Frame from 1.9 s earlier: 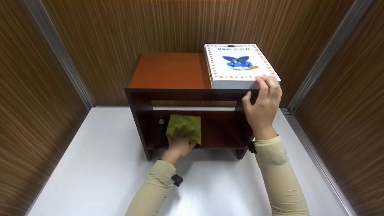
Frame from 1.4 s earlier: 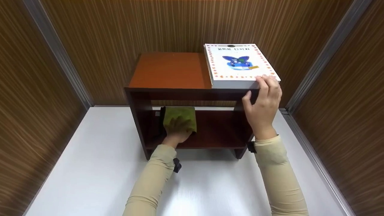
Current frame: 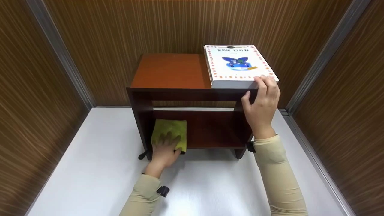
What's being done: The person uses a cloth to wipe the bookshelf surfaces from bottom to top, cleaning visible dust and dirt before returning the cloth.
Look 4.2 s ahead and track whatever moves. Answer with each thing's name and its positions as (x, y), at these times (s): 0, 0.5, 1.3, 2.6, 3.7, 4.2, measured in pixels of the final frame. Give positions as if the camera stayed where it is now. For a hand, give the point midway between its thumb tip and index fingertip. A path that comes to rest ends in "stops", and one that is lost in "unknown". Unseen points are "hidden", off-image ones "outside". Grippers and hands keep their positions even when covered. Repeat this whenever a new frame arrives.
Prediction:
green and black cleaning cloth: (170, 134) (169, 133) (168, 120) (207, 120) (221, 136) (200, 135)
left hand: (185, 140) (182, 138) (181, 122) (221, 122) (236, 143) (215, 142)

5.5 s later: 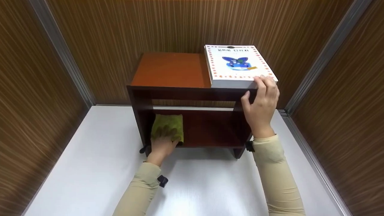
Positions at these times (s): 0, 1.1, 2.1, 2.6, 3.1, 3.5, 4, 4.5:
green and black cleaning cloth: (167, 128) (168, 118) (195, 132) (195, 132) (194, 133) (194, 131) (192, 132) (159, 115)
left hand: (182, 132) (182, 119) (211, 135) (200, 133) (147, 88) stops
right hand: (255, 83) (254, 83) (255, 82) (254, 83) (210, 114) (187, 132) (185, 133) (168, 112)

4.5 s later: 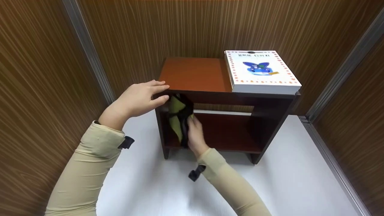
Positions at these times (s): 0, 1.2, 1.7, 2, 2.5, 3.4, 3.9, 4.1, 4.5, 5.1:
green and black cleaning cloth: (181, 118) (162, 117) (165, 130) (166, 130) (162, 112) (168, 119) (169, 125) (168, 124) (169, 111) (170, 111)
right hand: (188, 114) (159, 110) (165, 123) (165, 124) (162, 107) (168, 113) (168, 120) (169, 115) (168, 96) (169, 92)

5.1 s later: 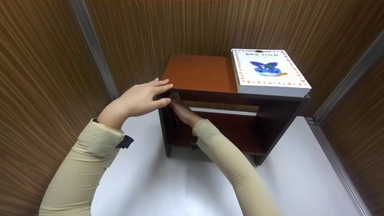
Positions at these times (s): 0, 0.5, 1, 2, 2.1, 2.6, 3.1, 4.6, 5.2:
green and black cleaning cloth: (173, 110) (173, 119) (168, 125) (161, 116) (161, 119) (166, 132) (167, 132) (171, 106) (171, 109)
right hand: (173, 91) (172, 111) (169, 118) (162, 111) (163, 114) (168, 128) (169, 126) (171, 88) (172, 90)

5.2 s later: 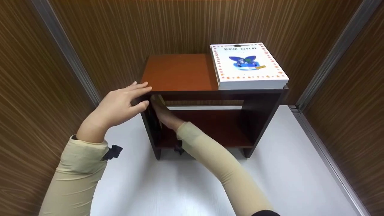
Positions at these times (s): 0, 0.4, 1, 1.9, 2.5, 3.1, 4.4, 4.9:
green and black cleaning cloth: (154, 111) (157, 120) (152, 128) (151, 124) (152, 130) (147, 117) (151, 123) (150, 113)
right hand: (154, 91) (157, 107) (152, 120) (151, 118) (152, 123) (145, 99) (151, 114) (148, 97)

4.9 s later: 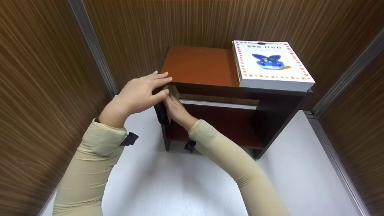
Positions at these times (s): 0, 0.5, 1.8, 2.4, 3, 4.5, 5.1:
green and black cleaning cloth: (166, 104) (172, 100) (171, 110) (172, 100) (173, 102) (166, 102) (166, 108)
right hand: (165, 88) (172, 77) (171, 93) (171, 82) (173, 80) (164, 89) (169, 97)

